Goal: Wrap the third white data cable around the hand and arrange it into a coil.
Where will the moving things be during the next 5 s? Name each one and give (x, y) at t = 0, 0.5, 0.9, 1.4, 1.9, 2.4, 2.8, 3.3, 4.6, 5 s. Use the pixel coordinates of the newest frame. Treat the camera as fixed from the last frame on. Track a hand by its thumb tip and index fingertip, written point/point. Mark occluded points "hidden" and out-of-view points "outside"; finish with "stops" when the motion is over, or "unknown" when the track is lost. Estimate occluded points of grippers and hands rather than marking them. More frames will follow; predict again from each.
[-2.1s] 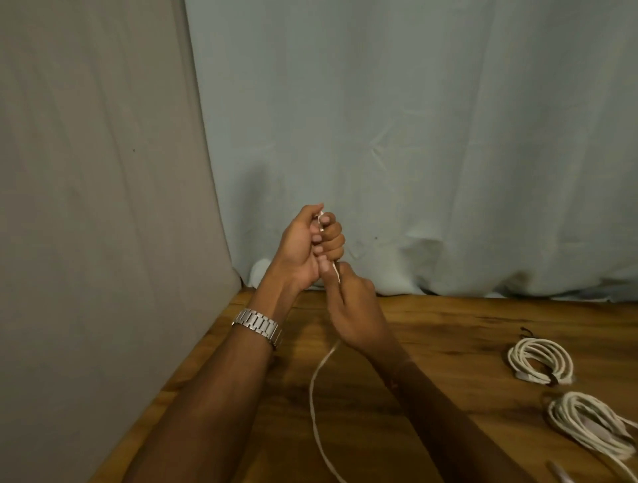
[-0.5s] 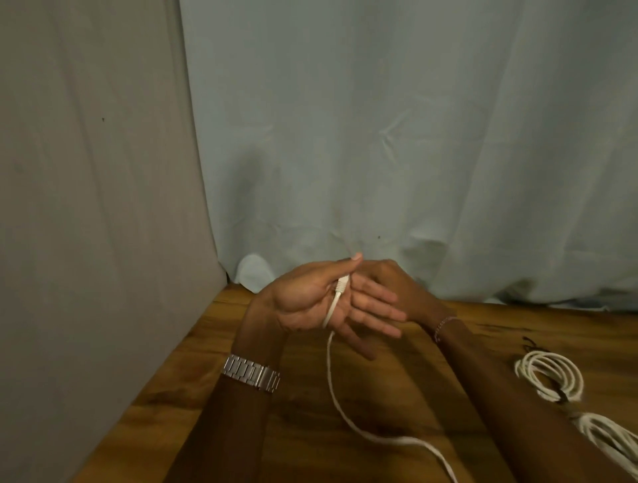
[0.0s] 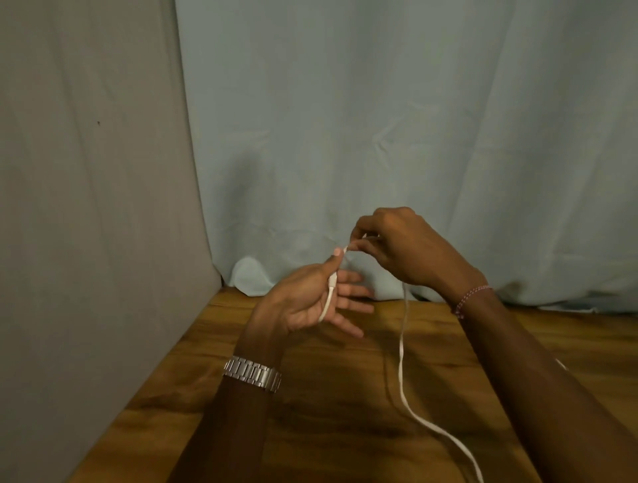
white data cable: (344, 274) (321, 275) (328, 282) (335, 289) (340, 277) (328, 268) (320, 276) (327, 278) (350, 275) (343, 285)
left hand: (343, 252)/(365, 282) (313, 224)/(338, 234) (315, 225)/(331, 229) (348, 249)/(368, 250) (355, 246)/(383, 274) (322, 233)/(352, 248) (304, 225)/(319, 230) (326, 232)/(340, 233) (363, 249)/(357, 267) (347, 243)/(339, 254)
right hand: (350, 243)/(353, 241) (319, 316)/(314, 299) (334, 316)/(331, 319) (331, 312)/(326, 307) (352, 256)/(350, 255) (344, 243)/(341, 248) (328, 313)/(327, 324) (337, 307)/(332, 315) (367, 270)/(367, 270) (364, 314)/(364, 328)

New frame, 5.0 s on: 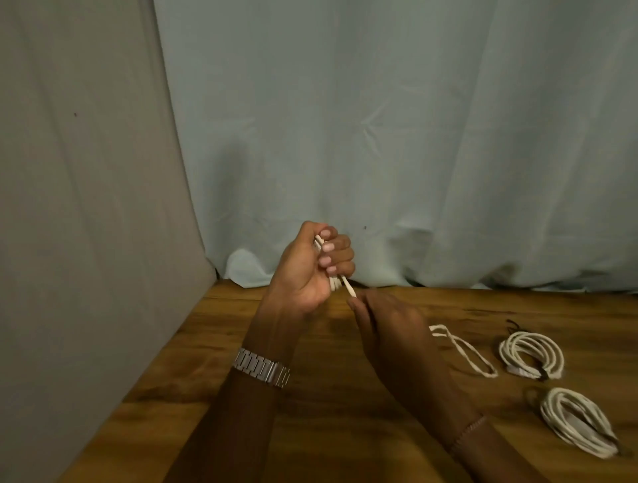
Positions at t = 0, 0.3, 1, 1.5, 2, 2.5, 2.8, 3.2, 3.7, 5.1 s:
white data cable: (332, 271) (332, 277) (358, 270) (331, 255) (324, 267) (361, 271) (350, 265) (326, 255) (329, 269) (348, 255)
left hand: (335, 229)/(327, 240) (332, 236)/(323, 245) (368, 241)/(393, 284) (332, 228)/(349, 242) (322, 219)/(321, 237) (376, 243)/(376, 272) (347, 228)/(368, 265) (317, 214)/(328, 241) (324, 217)/(326, 238) (349, 220)/(354, 261)
right hand: (354, 298)/(354, 312) (348, 306)/(348, 315) (348, 229)/(354, 233) (351, 266)/(354, 279) (332, 300)/(333, 315) (361, 256)/(357, 263) (369, 219)/(363, 219) (347, 261)/(354, 277) (335, 306)/(342, 316) (354, 272)/(354, 265)

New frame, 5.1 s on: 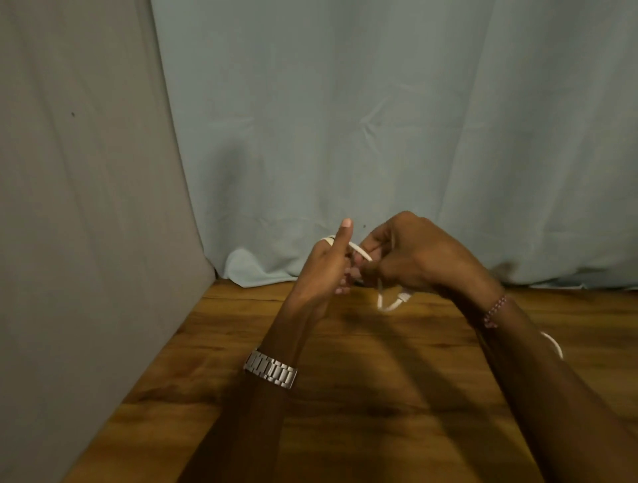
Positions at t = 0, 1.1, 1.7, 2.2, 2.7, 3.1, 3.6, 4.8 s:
white data cable: (349, 254) (340, 259) (346, 257) (344, 260) (354, 265) (357, 273) (356, 300) (375, 286)
left hand: (349, 219)/(355, 260) (334, 206)/(329, 246) (348, 220)/(330, 248) (357, 231)/(335, 257) (362, 242)/(345, 272) (371, 240)/(356, 267) (376, 257)/(367, 260) (362, 249)/(372, 275)
right hand: (355, 271)/(355, 264) (366, 257)/(375, 265) (357, 270)/(349, 278) (360, 254)/(339, 252) (368, 267)/(360, 251) (368, 275)/(359, 264) (371, 285)/(356, 273) (409, 252)/(384, 274)

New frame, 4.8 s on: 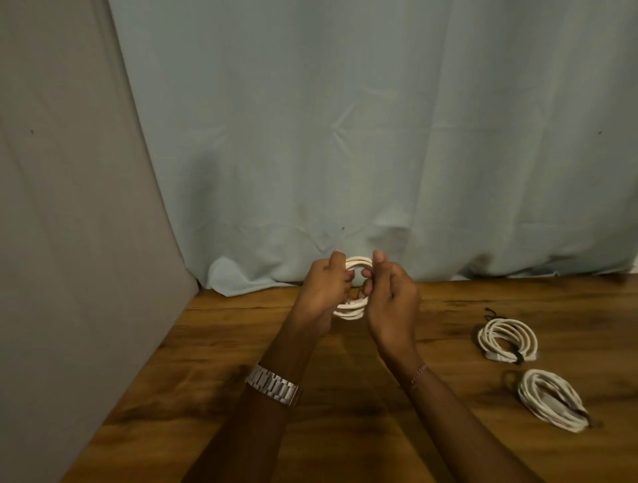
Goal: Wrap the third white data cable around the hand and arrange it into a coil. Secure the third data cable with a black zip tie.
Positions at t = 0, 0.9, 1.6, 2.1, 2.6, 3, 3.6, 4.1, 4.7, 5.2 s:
white data cable: (353, 288) (368, 293) (371, 297) (384, 292) (400, 298) (447, 305) (447, 305) (378, 275) (336, 254) (332, 244)
black zip tie: (491, 314) (491, 314) (491, 314) (491, 314) (491, 314) (491, 314) (505, 298) (417, 246) (365, 250) (349, 250)
left hand: (339, 252)/(349, 277) (354, 253)/(369, 287) (373, 252)/(371, 294) (377, 260)/(380, 284) (385, 262)/(390, 288) (438, 273)/(443, 296) (435, 274)/(442, 294) (365, 244)/(372, 269) (328, 220)/(337, 247) (313, 212)/(327, 240)
right hand: (382, 253)/(361, 275) (398, 247)/(374, 280) (404, 246)/(394, 263) (418, 243)/(391, 268) (446, 268)/(443, 273) (484, 305)/(493, 305) (480, 286)/(486, 290) (402, 226)/(400, 227) (354, 226)/(349, 228) (347, 239)/(341, 229)

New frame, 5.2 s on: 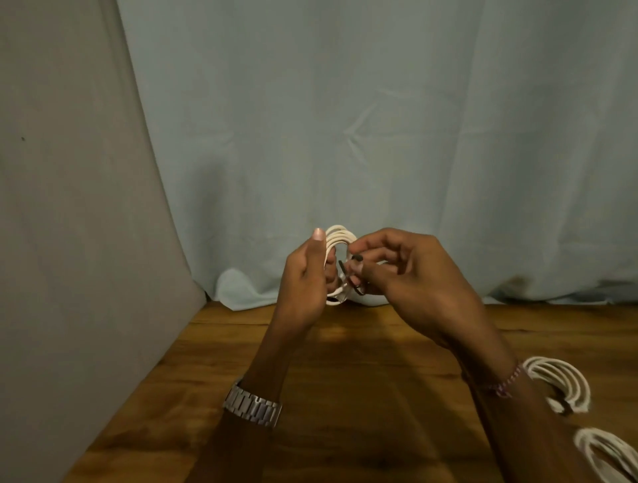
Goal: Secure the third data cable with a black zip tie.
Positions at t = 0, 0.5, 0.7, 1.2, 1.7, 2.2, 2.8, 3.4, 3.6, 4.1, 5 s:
white data cable: (339, 265) (336, 264) (336, 265) (333, 265) (335, 264) (338, 267) (336, 277) (337, 278) (336, 279) (336, 280) (321, 287)
black zip tie: (353, 281) (366, 308) (340, 268) (337, 263) (340, 284) (336, 281) (336, 274) (334, 274) (334, 277) (328, 269) (342, 286)
left hand: (318, 228)/(334, 260) (315, 228)/(330, 262) (313, 231)/(330, 263) (307, 230)/(328, 260) (312, 238)/(336, 255) (319, 239)/(339, 254) (328, 238)/(336, 250) (322, 251)/(333, 258) (321, 252)/(331, 258) (320, 241)/(325, 258) (310, 248)/(322, 251)
right hand: (356, 261)/(349, 250) (357, 245)/(351, 246) (348, 251)/(357, 247) (350, 268)/(348, 262) (346, 255)/(350, 257) (344, 256)/(347, 254) (339, 259)/(340, 261) (340, 268)/(346, 255) (338, 271)/(351, 261) (332, 272)/(336, 268) (332, 286)/(323, 262)

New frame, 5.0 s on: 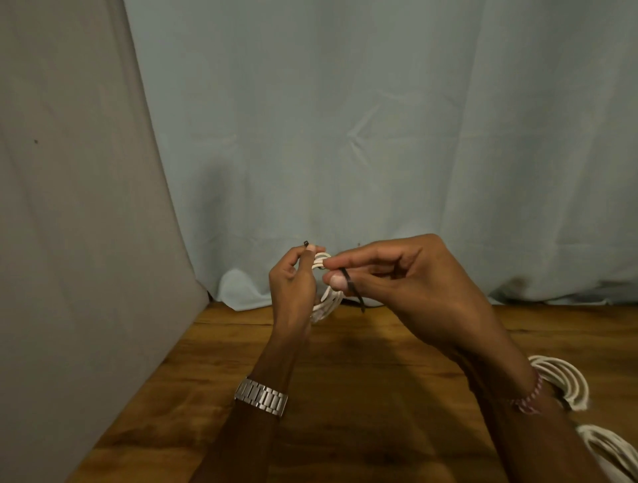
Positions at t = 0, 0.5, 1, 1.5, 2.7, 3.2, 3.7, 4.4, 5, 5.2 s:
white data cable: (325, 286) (328, 282) (335, 282) (346, 280) (355, 285) (359, 287) (373, 306) (376, 312) stops
black zip tie: (349, 282) (350, 285) (362, 284) (367, 287) (372, 291) (382, 290) (375, 309) (385, 270) (391, 257) (399, 242)
left hand: (314, 248)/(325, 250) (318, 244)/(331, 251) (326, 239)/(341, 246) (345, 233)/(359, 238) (357, 242)/(369, 254) (363, 244)/(373, 249) (385, 268)/(399, 278) (392, 268)/(401, 281) (384, 267)/(394, 283) (385, 263)/(396, 280)
right hand: (338, 283)/(329, 260) (346, 291)/(333, 272) (360, 240)/(362, 231) (364, 241)/(365, 237) (365, 258)/(369, 251) (369, 243)/(362, 225) (387, 233)/(381, 258) (431, 195)/(393, 244) (391, 235)/(388, 250) (411, 214)/(402, 227)

